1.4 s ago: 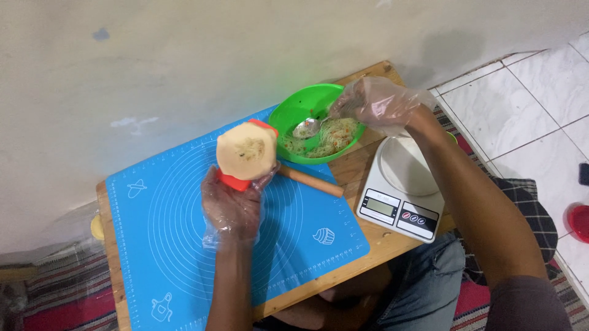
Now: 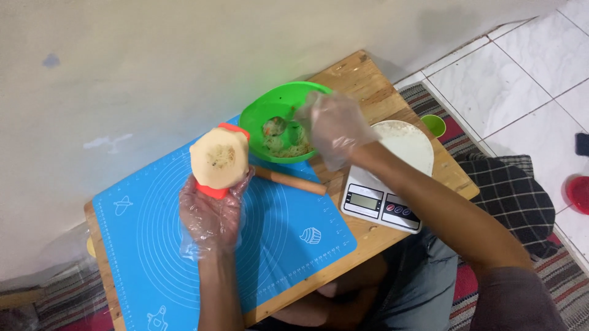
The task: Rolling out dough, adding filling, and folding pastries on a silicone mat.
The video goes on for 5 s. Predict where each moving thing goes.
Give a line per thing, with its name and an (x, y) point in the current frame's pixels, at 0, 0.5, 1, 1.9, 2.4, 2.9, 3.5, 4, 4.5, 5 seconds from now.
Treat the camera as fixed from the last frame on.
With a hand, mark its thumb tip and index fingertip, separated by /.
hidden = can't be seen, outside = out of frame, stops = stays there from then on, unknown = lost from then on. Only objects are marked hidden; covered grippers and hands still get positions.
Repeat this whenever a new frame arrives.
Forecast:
red dumpling mold with dough: (220, 161) (222, 160) (222, 161) (227, 161) (246, 164) (248, 165) (244, 170) (264, 210) (245, 257) (263, 262)
metal spoon: (285, 123) (300, 108) (308, 113) (302, 122) (261, 123) (254, 129) (303, 123) (297, 138) stops
left hand: (187, 176)/(206, 155) (188, 174)/(208, 155) (190, 175)/(206, 155) (191, 174)/(211, 154) (216, 172)/(229, 153) (220, 175)/(232, 153) (187, 173)/(214, 167) (199, 197)/(246, 179) (215, 239)/(257, 209) (191, 274)/(238, 221)
right hand: (305, 119)/(310, 117) (300, 93)/(314, 103) (333, 97)/(336, 101) (324, 107)/(324, 109) (272, 107)/(287, 120) (267, 116)/(302, 123) (334, 126)/(341, 101) (287, 179)/(282, 184) (246, 286)/(234, 257) (259, 295)/(261, 264)

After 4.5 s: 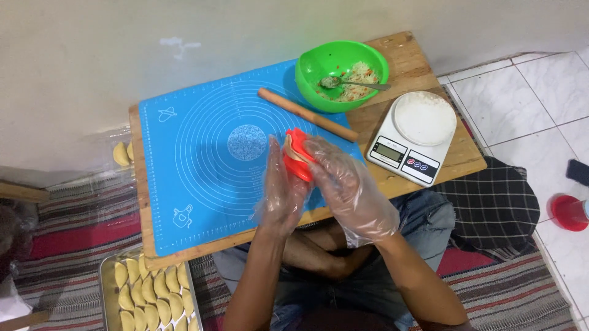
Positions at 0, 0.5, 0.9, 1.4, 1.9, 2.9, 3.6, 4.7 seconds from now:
red dumpling mold with dough: (297, 155) (311, 163) (292, 191) (280, 189) (290, 191) (295, 169) (286, 166) (289, 175)
left hand: (272, 138)/(304, 132) (250, 157)/(286, 137) (245, 164)/(264, 140) (259, 171)/(258, 151) (289, 187)/(272, 174) (291, 162)/(282, 155) (304, 169)/(289, 151) (278, 160)/(290, 156)
right hand: (307, 164)/(298, 142) (308, 183)/(317, 155) (296, 201)/(299, 178) (284, 200)/(286, 176) (284, 194)/(297, 175) (305, 148)/(306, 158) (328, 150)/(316, 161) (302, 183)/(302, 175)

